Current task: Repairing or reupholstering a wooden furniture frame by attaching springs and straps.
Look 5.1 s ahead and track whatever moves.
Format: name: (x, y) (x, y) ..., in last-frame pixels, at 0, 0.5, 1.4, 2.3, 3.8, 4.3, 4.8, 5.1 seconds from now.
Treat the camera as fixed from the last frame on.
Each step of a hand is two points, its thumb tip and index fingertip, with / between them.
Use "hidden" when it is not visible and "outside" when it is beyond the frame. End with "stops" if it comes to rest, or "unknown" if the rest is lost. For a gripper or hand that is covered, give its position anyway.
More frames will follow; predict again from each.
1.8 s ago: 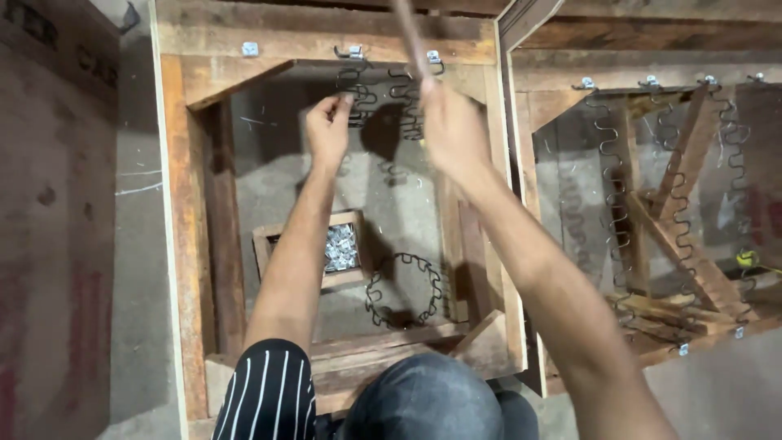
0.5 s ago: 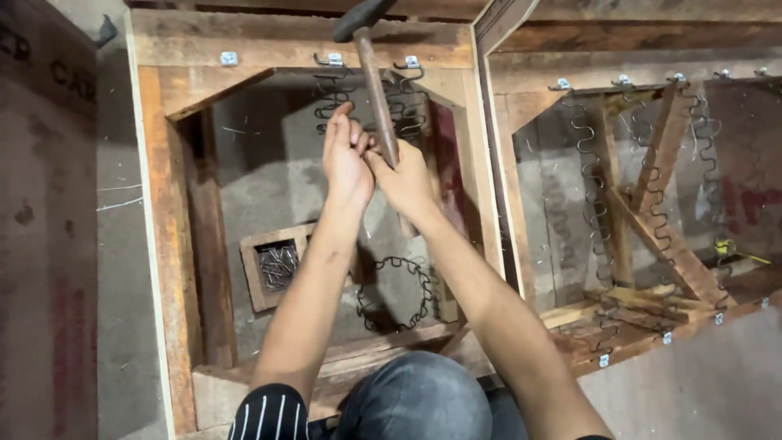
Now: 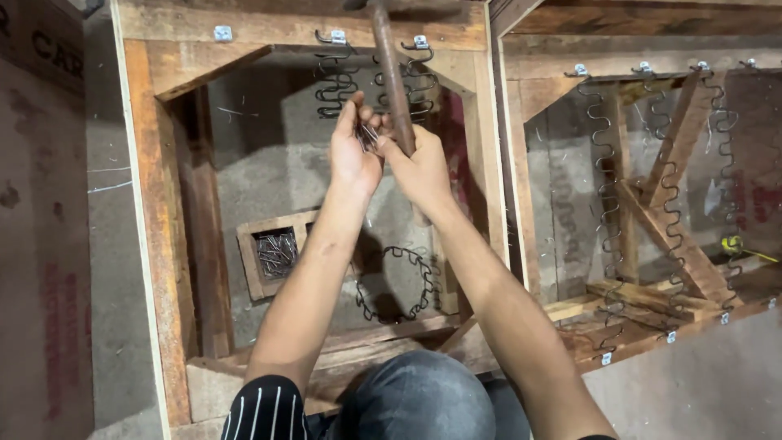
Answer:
wooden-handled hammer: (393, 83) (412, 84) (402, 88) (457, 123) (473, 155) (441, 166) stops
zigzag metal spring: (396, 285) (396, 285) (396, 285) (396, 285) (395, 301) (357, 187) (264, 204) (289, 201)
zigzag metal spring: (334, 83) (334, 83) (334, 83) (350, 107) (279, 135) stops
left hand: (349, 104)/(360, 96) (365, 85)/(362, 80) (338, 32)/(338, 24) (342, 96)/(344, 106) (377, 261)/(373, 260) (315, 229)/(301, 225) (297, 226)/(320, 200) (346, 233)/(348, 223)
right hand: (380, 139)/(381, 132) (396, 117)/(404, 137) (409, 100)/(411, 126) (428, 104)/(420, 123) (476, 165)/(494, 153) (292, 178)/(291, 161) (345, 245)/(323, 250) (345, 234)/(333, 203)

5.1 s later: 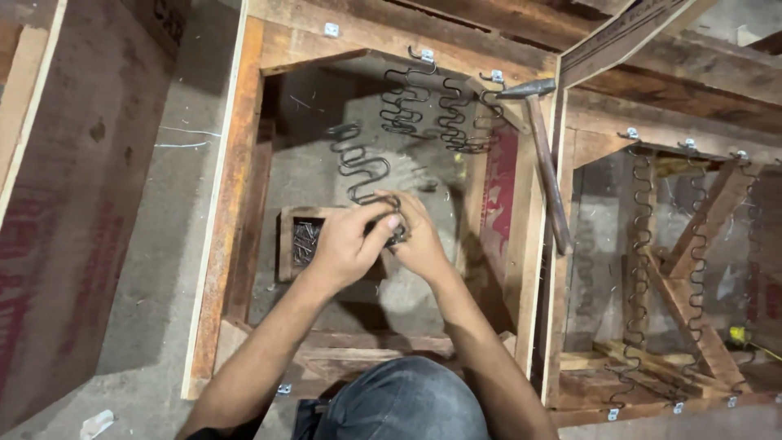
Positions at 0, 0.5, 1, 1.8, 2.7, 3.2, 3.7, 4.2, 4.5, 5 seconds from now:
wooden-handled hammer: (545, 159) (545, 159) (545, 159) (545, 159) (545, 159) (546, 159) (381, 135) (381, 84) (401, 88) (398, 111)
zigzag metal spring: (364, 175) (365, 171) (398, 238) (355, 129) (361, 108) (343, 97) (327, 97) (319, 101) (324, 104) (340, 91)
left hand: (394, 221)/(395, 213) (393, 248)/(393, 238) (337, 208)/(333, 193) (364, 81)/(369, 98) (359, 92)/(359, 92) (340, 79)/(342, 104) (322, 79)/(329, 99) (321, 86)/(330, 103) (327, 88)/(335, 103) (325, 101)/(334, 104)
right hand: (384, 226)/(381, 194) (410, 218)/(397, 198) (443, 218)/(444, 221) (403, 214)/(397, 209) (460, 226)/(461, 217) (541, 204)/(555, 194) (391, 154)/(373, 169) (392, 105)/(400, 118) (405, 108)/(410, 120) (376, 160)/(380, 166)

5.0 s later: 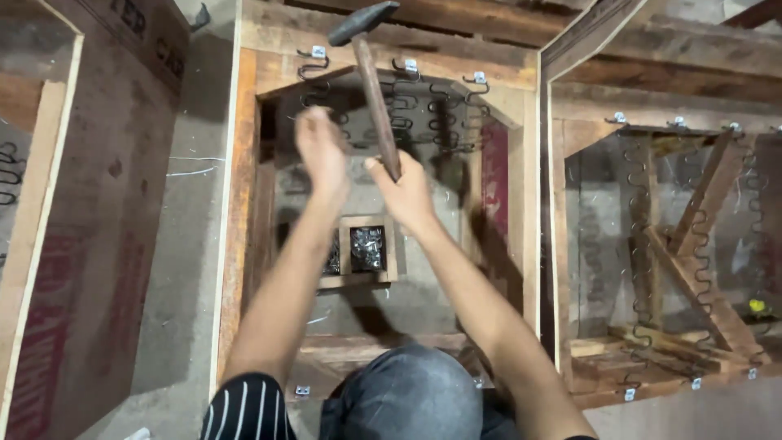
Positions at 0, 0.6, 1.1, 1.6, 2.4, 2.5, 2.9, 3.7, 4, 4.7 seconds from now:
wooden-handled hammer: (378, 108) (392, 109) (396, 90) (378, 95) (428, 49) (381, 99) (368, 94) (399, 80) (394, 76) (373, 93)
left hand: (318, 111)/(327, 113) (353, 141)/(357, 138) (313, 40)/(312, 35) (325, 42)/(321, 38) (291, 20)/(292, 25) (288, 16)/(289, 19) (284, 36)/(282, 33) (334, 107)/(352, 109) (331, 95)/(345, 101) (322, 44)/(321, 37)
right hand: (372, 162)/(377, 168) (386, 160)/(388, 161) (390, 145)/(392, 143) (391, 118)/(389, 138) (411, 89)/(398, 110) (396, 116)/(391, 137) (380, 126)/(381, 148) (376, 130)/(378, 134) (371, 129)/(376, 133) (382, 121)/(374, 143)

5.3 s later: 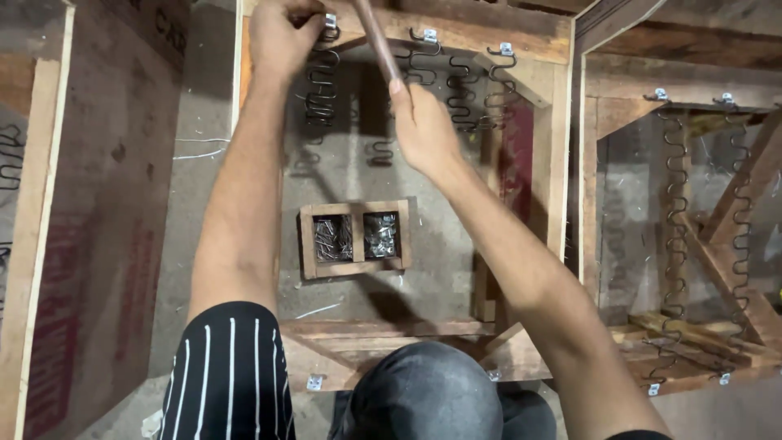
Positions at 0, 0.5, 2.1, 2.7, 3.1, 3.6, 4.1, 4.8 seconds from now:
wooden-handled hammer: (385, 61) (417, 48) (641, 351) (625, 426) stops
zigzag metal spring: (481, 95) (481, 95) (481, 95) (481, 95) (481, 95) (481, 95) (481, 95) (487, 117)
red webbing strap: hidden hidden (435, 383) outside (547, 377) (573, 365) (609, 248) (530, 148)
left hand: (319, 13)/(317, 6) outside (332, 175)/(345, 184) (361, 365)/(354, 354) outside/(563, 394) (573, 409)/(587, 368) (515, 133)/(503, 112) (521, 98)/(516, 110)
right hand: (396, 85)/(399, 115) (423, 71)/(405, 95) (531, 356)/(554, 347) (439, 435)/(437, 420) (563, 401)/(567, 395) (618, 385)/(623, 380) (605, 280)/(588, 284) (554, 135)/(537, 138)

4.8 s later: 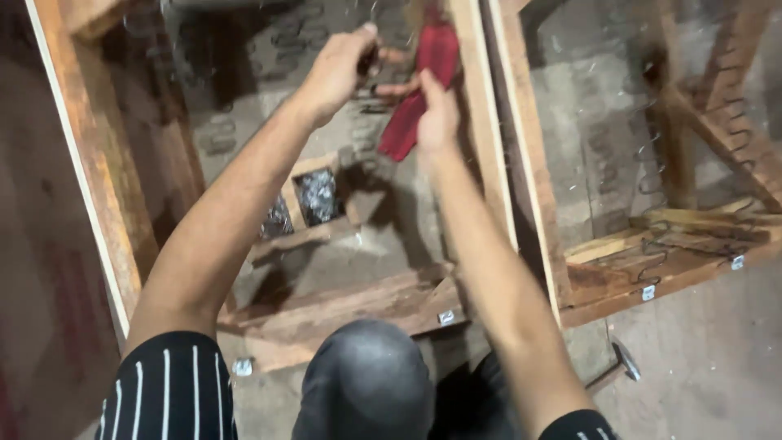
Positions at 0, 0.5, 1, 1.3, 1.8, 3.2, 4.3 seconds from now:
zigzag metal spring: (371, 67) (400, 84) (342, 71) (348, 70) (367, 91) (352, 24) (356, 83)
red webbing strap: (422, 92) (446, 90) (415, 86) (376, 148) (371, 177) (516, 236) (428, 72)
left hand: (372, 39)/(382, 53) (389, 142)/(389, 129) (357, 93)/(360, 110) (366, 92)/(367, 113) (367, 150)/(368, 117) (364, 72)/(349, 49) (362, 131)/(357, 118)
right hand: (427, 71)/(411, 80) (455, 64)/(439, 77) (437, 102)/(434, 94) (383, 113)/(373, 96) (371, 172)/(355, 164) (532, 230)/(525, 215) (444, 79)/(444, 45)

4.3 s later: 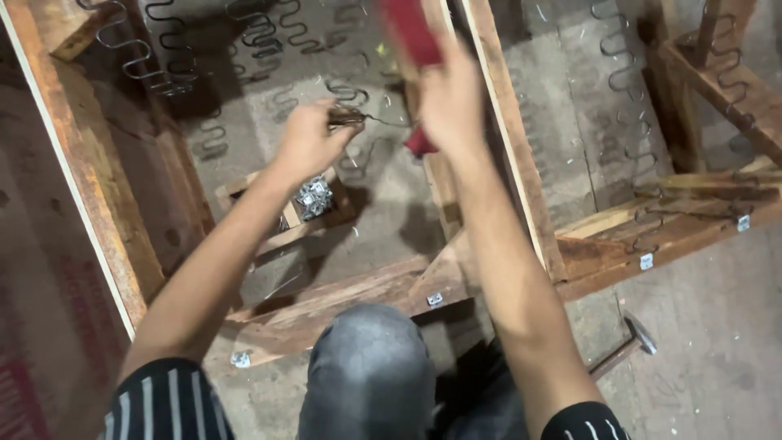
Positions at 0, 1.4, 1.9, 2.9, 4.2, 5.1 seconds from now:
zigzag metal spring: (347, 79) (347, 73) (374, 83) hidden (405, 189) (376, 143)
red webbing strap: (419, 61) (363, 166) (385, 187) (419, 229) (411, 246) (398, 229)
left hand: (356, 127)/(351, 115) (361, 181)/(359, 188) (393, 207)/(384, 206) (320, 269)/(310, 270) (372, 154)/(373, 170) (382, 136)/(401, 155)
right hand: (434, 66)/(431, 31) (377, 139)/(363, 119) (366, 152)/(358, 159) (407, 171)/(403, 190) (414, 251)/(403, 268) (397, 228)/(386, 241)

